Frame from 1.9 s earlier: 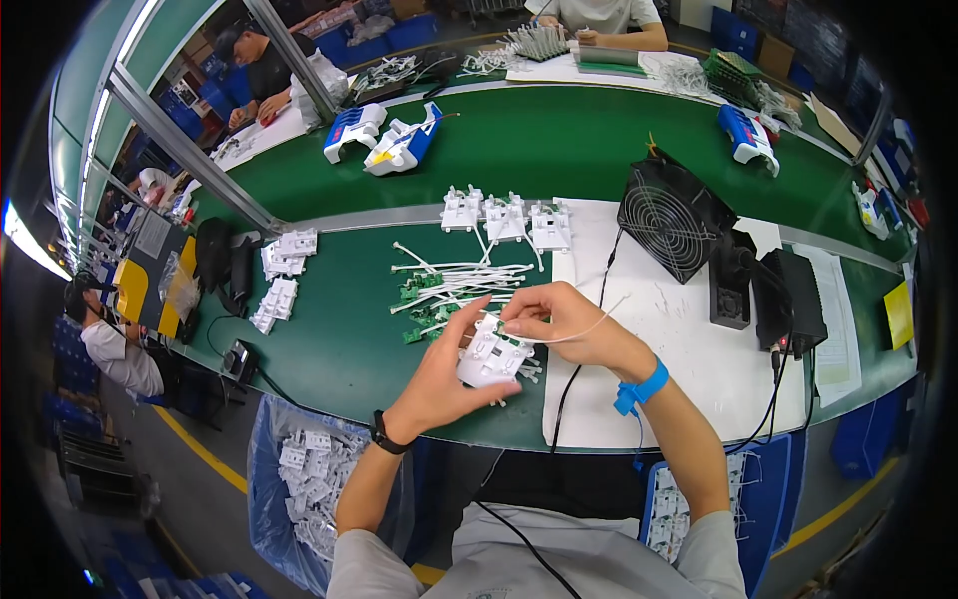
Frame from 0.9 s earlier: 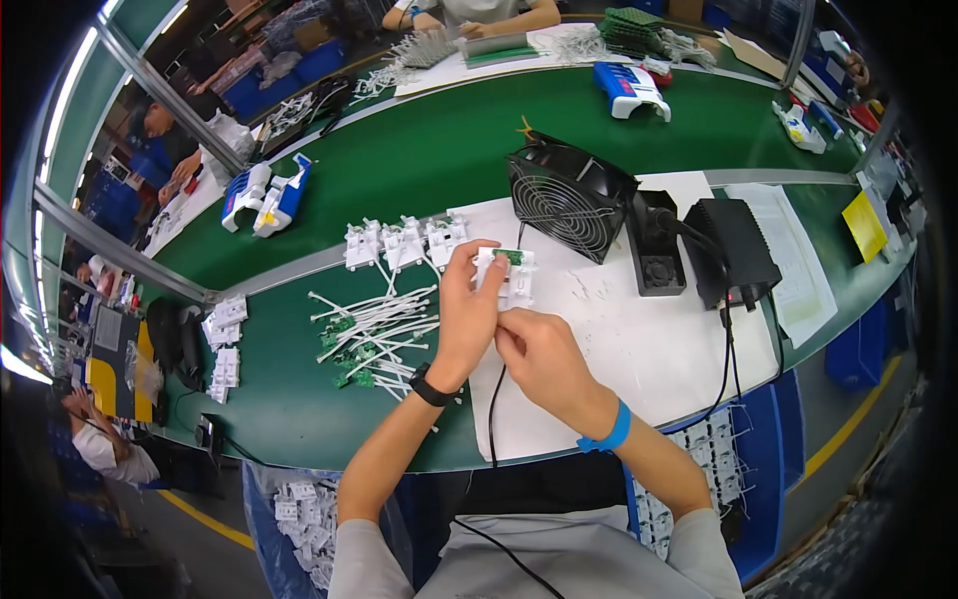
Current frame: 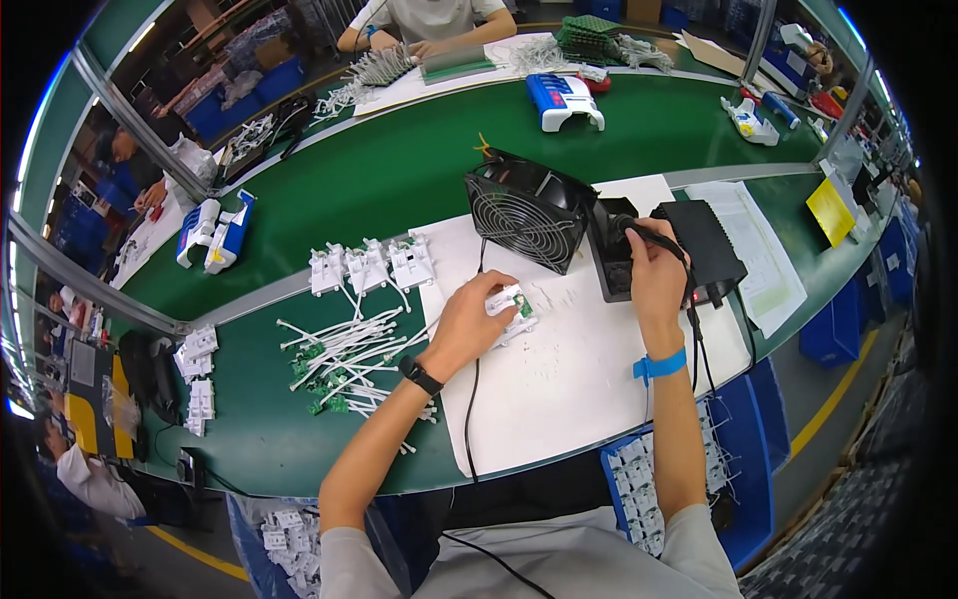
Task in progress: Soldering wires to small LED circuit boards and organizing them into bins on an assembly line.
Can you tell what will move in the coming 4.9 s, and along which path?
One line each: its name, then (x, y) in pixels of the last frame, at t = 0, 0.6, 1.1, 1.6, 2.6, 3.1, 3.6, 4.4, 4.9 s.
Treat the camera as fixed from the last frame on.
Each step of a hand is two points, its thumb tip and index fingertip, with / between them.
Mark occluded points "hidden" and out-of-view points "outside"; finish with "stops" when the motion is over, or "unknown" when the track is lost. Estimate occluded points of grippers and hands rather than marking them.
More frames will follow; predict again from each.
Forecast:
green LED board with white wire: (522, 304) (529, 300) (527, 302) (527, 323) stops
black soldering iron: (651, 235) (658, 244) (685, 304) (620, 318) (614, 323) (614, 320) (615, 320) (616, 325) (611, 327)
left hand: (514, 309)/(510, 283) (516, 304)/(526, 280) (518, 322)/(515, 283) (508, 350)/(517, 318) stops
right hand: (631, 231)/(636, 228) (635, 231)/(641, 231) (670, 287)/(678, 288) (594, 311)/(605, 310) (596, 316)/(609, 316) (598, 314)/(611, 314) (598, 315)/(611, 314) (591, 322)/(604, 323) (584, 328)/(601, 327)

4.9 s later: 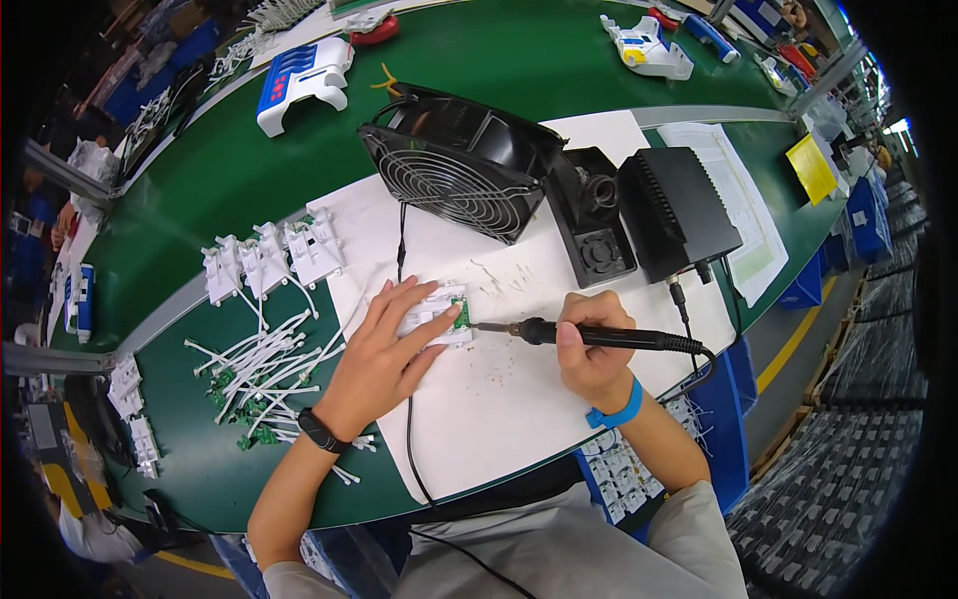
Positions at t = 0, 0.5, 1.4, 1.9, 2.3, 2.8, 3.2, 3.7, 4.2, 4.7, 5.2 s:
white plastic housing: (440, 316) (448, 311) (461, 301) (469, 305) stops
green LED board with white wire: (460, 313) (464, 304) (473, 288) stops
black soldering iron: (587, 334) (588, 333) (593, 327) (579, 328) (574, 325) (558, 340) (549, 340) (569, 339) (592, 332) stops
right hand: (546, 325)/(568, 321) (552, 323)/(571, 320) (561, 310)/(573, 307) (554, 313)/(565, 309) (552, 311)/(564, 307) (531, 327)/(556, 318) (526, 329)/(552, 323) (549, 323)/(571, 321) (580, 308)/(595, 314) (573, 310)/(591, 317) (571, 311)/(591, 317)

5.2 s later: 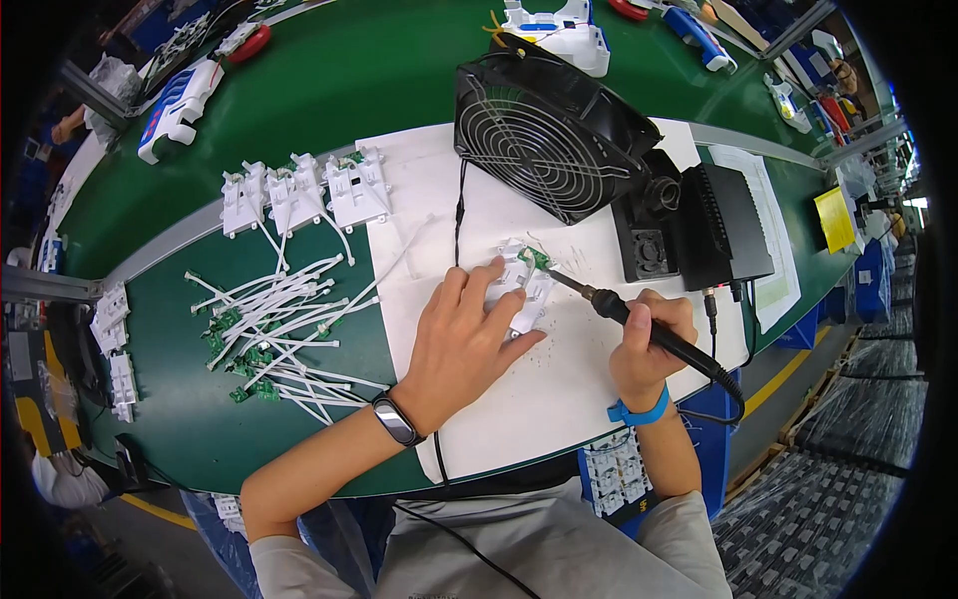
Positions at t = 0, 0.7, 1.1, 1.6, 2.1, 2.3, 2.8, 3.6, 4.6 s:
white plastic housing: (521, 285) (523, 284) (526, 283) (528, 278) (248, 177) (198, 213) (212, 211) (211, 232) (211, 232)
green LED board with white wire: (534, 259) (533, 258) (535, 257) (539, 255) (243, 140) (192, 197) (197, 202) (206, 211) (206, 211)
black soldering iron: (648, 326) (700, 326) (739, 246) (705, 214) stops
green LED board with white wire: hidden hidden hidden hidden hidden hidden hidden (348, 331) (366, 358)
left hand: (525, 334)/(517, 294) (526, 336)/(514, 295) (527, 336)/(515, 294) (535, 331)/(520, 292) (275, 209)/(229, 173) (211, 212)/(187, 203) (289, 184)/(259, 150) (124, 393)/(98, 394) (99, 381)/(112, 327)
right hand: (625, 302)/(640, 312) (706, 302)/(699, 311) (729, 215)/(723, 232) (676, 194)/(680, 189) (657, 294)/(662, 280) (612, 307)/(614, 289) (579, 317)/(576, 304) (356, 338)/(348, 328) (367, 373)/(363, 339)

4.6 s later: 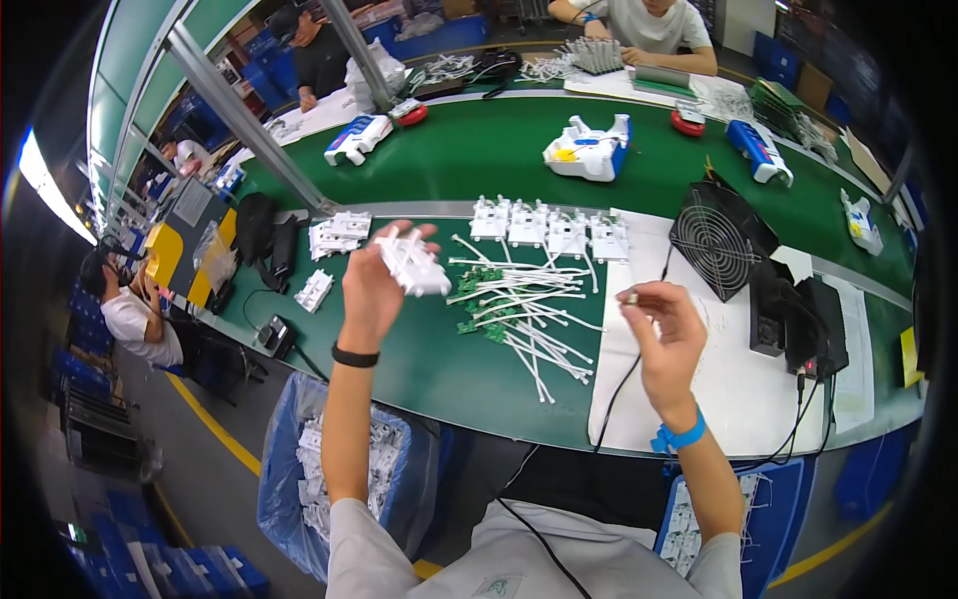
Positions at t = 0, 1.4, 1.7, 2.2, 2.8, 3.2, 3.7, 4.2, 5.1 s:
black soldering iron: (801, 307) (801, 307) (801, 307) (801, 307) (811, 337) (773, 364) (761, 366) stops
white plastic housing: (412, 262) (586, 341) (623, 300) (662, 323) (687, 315) (677, 323) stops
green LED board with white wire: (629, 298) (616, 314) (631, 284) (676, 310) (694, 309) (688, 322) (686, 330) stops
left hand: (373, 245)/(403, 224) (601, 314)/(604, 303) (631, 291)/(628, 281) (674, 318)/(669, 290) (688, 314)/(682, 282) (667, 342)/(681, 300) (660, 348)/(685, 328) stops
right hand: (624, 308)/(633, 286) (617, 329)/(623, 304) (626, 343)/(624, 330) (773, 308)/(783, 311) (803, 322)/(807, 324) (757, 346)/(762, 350) (749, 351)/(753, 360) stops

